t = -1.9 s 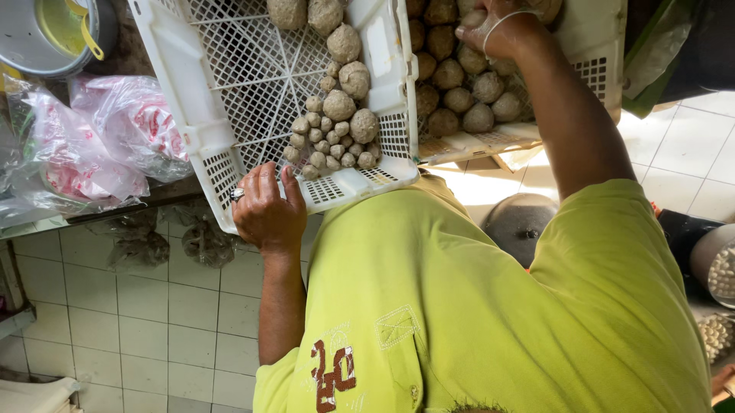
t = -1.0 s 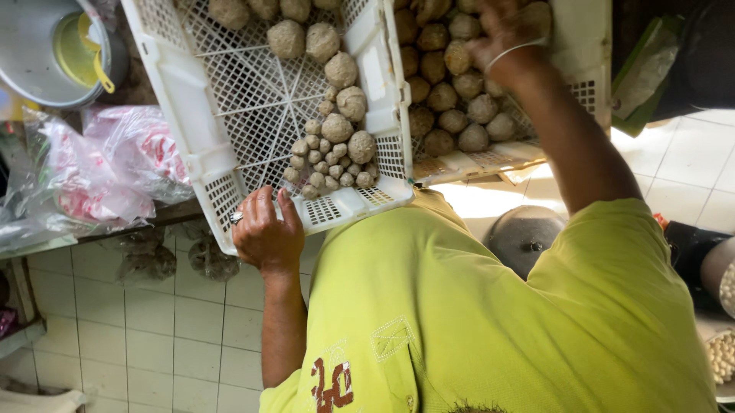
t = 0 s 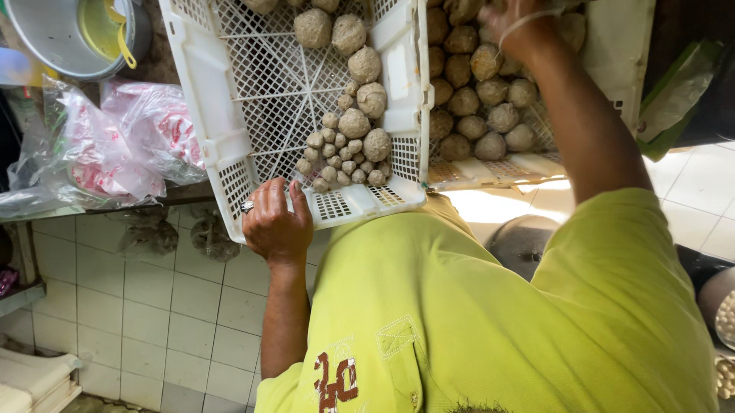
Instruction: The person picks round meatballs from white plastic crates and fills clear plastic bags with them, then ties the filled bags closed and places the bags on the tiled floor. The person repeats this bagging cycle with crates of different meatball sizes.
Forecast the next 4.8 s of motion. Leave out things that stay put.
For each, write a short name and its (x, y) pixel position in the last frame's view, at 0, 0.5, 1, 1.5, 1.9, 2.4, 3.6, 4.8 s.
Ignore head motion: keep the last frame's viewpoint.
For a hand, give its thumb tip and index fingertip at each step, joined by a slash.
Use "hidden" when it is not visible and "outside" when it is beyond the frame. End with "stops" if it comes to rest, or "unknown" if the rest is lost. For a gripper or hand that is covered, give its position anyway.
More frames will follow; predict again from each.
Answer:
right hand: (476, 32)/(488, 2) (481, 82)/(482, 55) (504, 57)/(507, 24) (519, 93)/(526, 72) (525, 118)/(545, 103) (541, 62)/(554, 33) (535, 69)/(544, 32) outside

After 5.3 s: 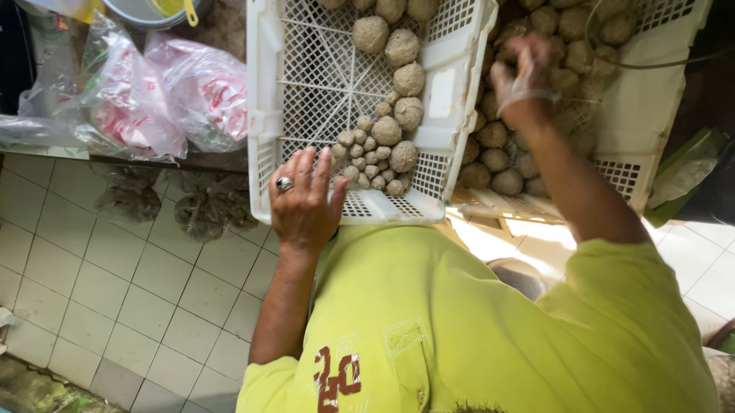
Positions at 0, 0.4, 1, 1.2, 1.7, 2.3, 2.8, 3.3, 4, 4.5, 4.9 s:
left hand: (344, 179)/(324, 151) (377, 213)/(375, 182) (373, 222)/(367, 198) (373, 213)/(365, 188) (372, 195)/(355, 172) (372, 193)/(351, 171) (374, 195)/(351, 172) (377, 194)/(355, 184) (295, 179)/(294, 153) (279, 176)/(279, 155) (283, 178)/(282, 159)
right hand: (496, 63)/(511, 36) (381, 202)/(387, 177) (532, 180)/(552, 163) (542, 157)/(557, 134) (583, 94)/(595, 78) (591, 61)/(602, 50) (575, 59)/(585, 53) (548, 100)/(564, 84) (360, 154)/(356, 136) (388, 145)/(394, 122) (374, 155)/(378, 127)

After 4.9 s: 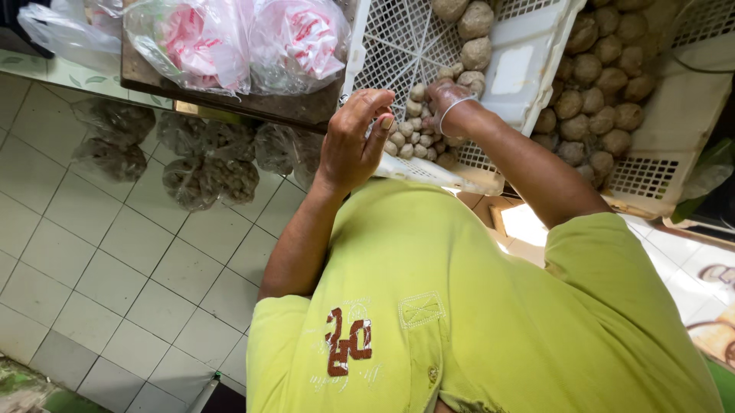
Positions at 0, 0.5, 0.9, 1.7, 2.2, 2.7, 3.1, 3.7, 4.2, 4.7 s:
large grey meatball: (450, 89) outside hidden hidden hidden hidden hidden hidden hidden hidden
large grey meatball: (472, 83) hidden hidden (467, 83) (439, 55) hidden hidden hidden hidden hidden
large grey meatball: (458, 129) (458, 129) (458, 129) (458, 129) (458, 129) (458, 129) (454, 127) (433, 39) outside outside
left hand: (392, 114)/(390, 96) (398, 119)/(393, 105) (396, 121)/(393, 107) (399, 124)/(397, 110) (402, 125)/(398, 110) (399, 123)/(395, 110) (399, 123)/(395, 109) (400, 126)/(398, 113) (396, 122)/(393, 110) (393, 121)/(390, 109)
right hand: (425, 127)/(432, 99) outside unknown

